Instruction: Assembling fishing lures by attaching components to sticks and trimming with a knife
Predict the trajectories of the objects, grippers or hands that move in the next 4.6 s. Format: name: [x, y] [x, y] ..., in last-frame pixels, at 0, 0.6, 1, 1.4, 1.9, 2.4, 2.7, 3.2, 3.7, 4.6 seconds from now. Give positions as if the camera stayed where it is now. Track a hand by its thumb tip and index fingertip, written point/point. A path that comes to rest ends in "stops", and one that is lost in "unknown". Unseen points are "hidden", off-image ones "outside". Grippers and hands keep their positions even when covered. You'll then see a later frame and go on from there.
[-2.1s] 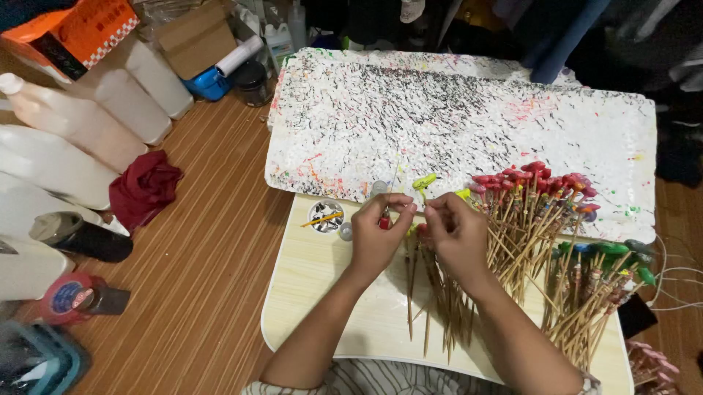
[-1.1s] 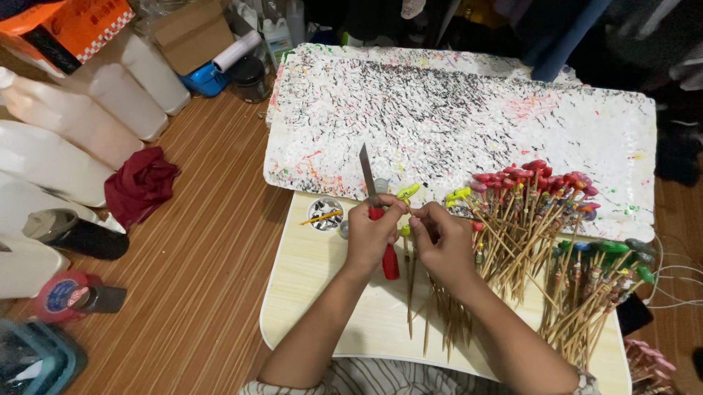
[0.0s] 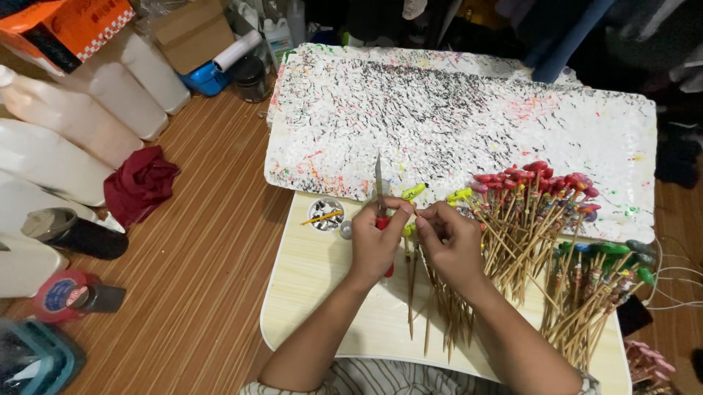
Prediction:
red-handled knife: [382, 217] [384, 218] [397, 223] [415, 223] [402, 221] [398, 227] [392, 242] [390, 246] [396, 245] [451, 211]
wooden stick with yellow lure head: [432, 241] [425, 244] [429, 244] [433, 246] [443, 237] [449, 263] [429, 289] [429, 293] [431, 293] hidden
left hand: [407, 204]/[408, 202] [401, 213]/[398, 211] [419, 225]/[411, 235] [421, 235]/[410, 242] [417, 223]/[423, 221] [411, 222]/[416, 211] [404, 238]/[410, 228] [404, 239]/[407, 229] [410, 240]/[409, 230] [467, 218]/[450, 199]
right hand: [419, 219]/[419, 218] [412, 224]/[413, 218] [417, 221]/[419, 218] [423, 222]/[426, 220] [433, 210]/[438, 205] [434, 234]/[437, 229] [415, 250]/[417, 246] [414, 262]/[420, 260] [423, 273]/[423, 266] [479, 207]/[483, 201]

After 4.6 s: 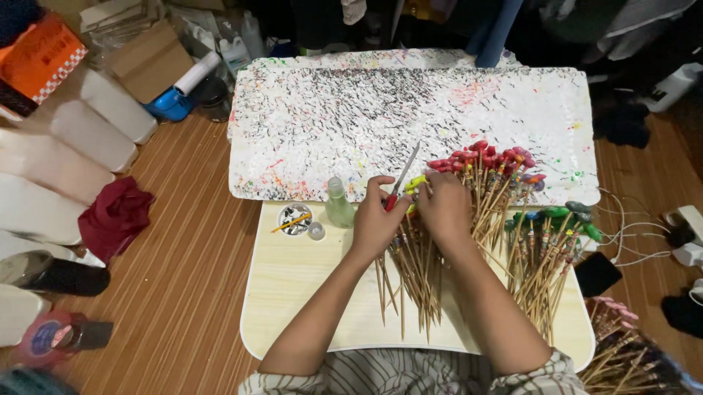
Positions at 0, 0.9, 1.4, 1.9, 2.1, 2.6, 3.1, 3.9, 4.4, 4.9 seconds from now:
red-handled knife: [393, 195] [394, 197] [393, 196] [380, 200] [378, 200] [385, 207] [399, 210] [389, 213] stops
wooden stick with yellow lure head: [443, 230] [446, 231] [454, 221] [468, 206] [483, 203] [459, 221] [463, 240] [463, 247] [462, 247] [467, 242]
left hand: [407, 200]/[392, 185] [406, 198]/[395, 187] [406, 197]/[396, 186] [392, 186]/[394, 183] [388, 183]/[395, 182] [387, 187]/[396, 183] [401, 206]/[404, 184] [399, 209]/[400, 190] [400, 208]/[400, 190] [399, 210]/[409, 185]
right hand: [422, 188]/[427, 183] [434, 196]/[438, 194] [440, 180]/[448, 182] [448, 175]/[447, 169] [464, 173]/[458, 164] [434, 187]/[425, 183] [432, 202]/[425, 200] [425, 215]/[412, 207] stops

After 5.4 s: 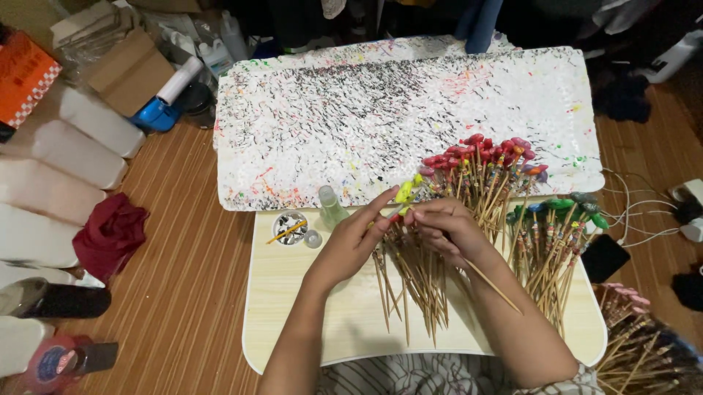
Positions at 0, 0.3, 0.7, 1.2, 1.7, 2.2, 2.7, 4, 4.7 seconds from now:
wooden stick with yellow lure head: [458, 251] [459, 251] [443, 264] [461, 252] [460, 252] [438, 269] [456, 254] [451, 259] [444, 266]
left hand: [387, 223]/[396, 191] [386, 222]/[395, 189] [388, 219]/[382, 203] [387, 220]/[399, 186] [388, 216]/[400, 184] [391, 220]/[387, 205] [389, 220]/[398, 188] [387, 215]/[398, 185] [391, 219]/[390, 199]
right hand: [420, 214]/[409, 215] [423, 212]/[411, 218] [397, 230]/[387, 224] [426, 211]/[413, 217] [425, 211]/[413, 218] [392, 233]/[386, 222] [421, 213]/[412, 217] [418, 214]/[407, 217] [399, 229]/[394, 218]

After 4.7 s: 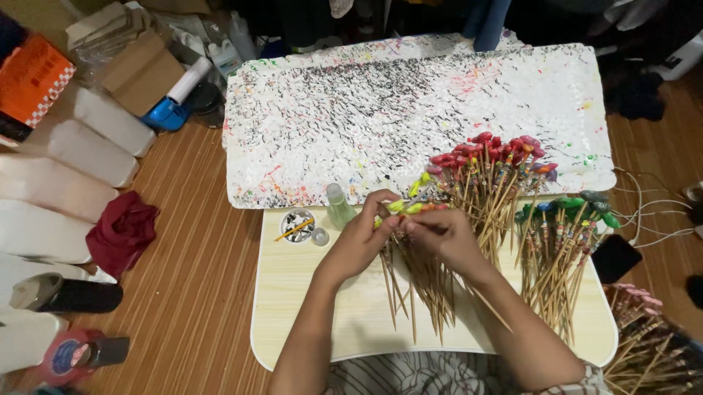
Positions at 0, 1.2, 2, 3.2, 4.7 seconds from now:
wooden stick with yellow lure head: [449, 266] [467, 247] [449, 258] [456, 259] [445, 266]
left hand: [397, 218]/[397, 198] [393, 216]/[405, 189] [389, 214]/[390, 194] [393, 222]/[393, 196] [390, 218]/[382, 178]
right hand: [405, 228]/[400, 217] [434, 209]/[423, 212] [414, 218]/[402, 210] [412, 225]/[403, 213] [398, 234]/[389, 224]

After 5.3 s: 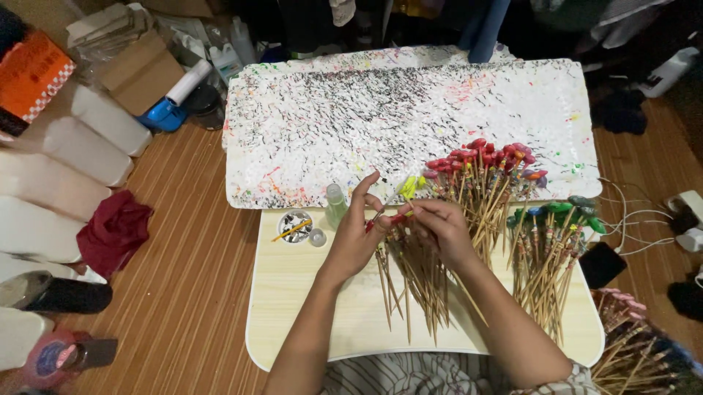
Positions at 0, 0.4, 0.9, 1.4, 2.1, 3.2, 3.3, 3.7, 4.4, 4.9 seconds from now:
red-handled knife: [376, 223] [385, 221] [382, 223] [375, 224] [365, 217] [366, 220] [364, 221] [362, 219] [370, 230] [366, 227]
wooden stick with yellow lure head: [444, 258] [434, 257] [430, 260] [428, 259] [421, 261] [424, 261] [423, 262] [420, 260] stops
left hand: [390, 214]/[375, 174] [400, 214]/[396, 199] [398, 211]/[393, 201] [398, 208]/[389, 203] [389, 209]/[388, 204] [387, 210]/[386, 205] [385, 210]/[386, 206] [384, 212]/[384, 208] [382, 213]/[391, 211] [380, 215]/[384, 214]
right hand: [418, 207]/[406, 204] [411, 214]/[399, 204] [400, 221]/[392, 208] [402, 218]/[394, 206] [397, 220]/[389, 210] [399, 218]/[387, 210] [399, 221]/[386, 211] [397, 221]/[385, 213] [385, 229]/[384, 223] [389, 232]/[392, 226]

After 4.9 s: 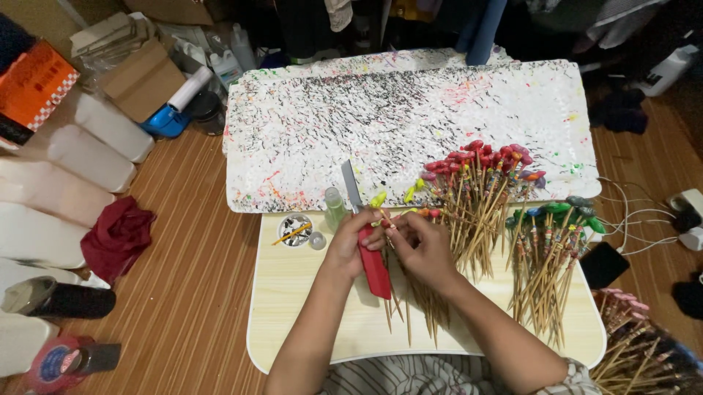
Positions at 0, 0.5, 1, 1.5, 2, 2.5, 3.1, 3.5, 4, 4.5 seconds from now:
red-handled knife: [364, 229] [353, 226] [357, 224] [357, 226] [361, 227] [374, 227] [376, 221] [374, 230] [381, 226] [411, 198]
wooden stick with yellow lure head: [417, 258] [428, 250] [415, 253] [413, 255] [415, 257] [423, 257] [417, 277] [413, 283] [415, 282] hidden
left hand: [378, 217]/[382, 215] [367, 209]/[369, 206] [380, 209]/[374, 199] [379, 209]/[374, 198] [381, 209]/[379, 206] [392, 212]/[392, 205] [394, 222]/[387, 214] [390, 229]/[379, 224] [394, 228]/[384, 211] [427, 200]/[418, 185]
right hand: [387, 234]/[390, 228] [391, 230]/[397, 239] [399, 225]/[383, 221] [398, 229]/[383, 220] [392, 230]/[378, 225] [405, 225]/[392, 229] [402, 256]/[403, 261] [403, 266]/[407, 265] [430, 248]/[430, 248] [500, 173]/[500, 171]

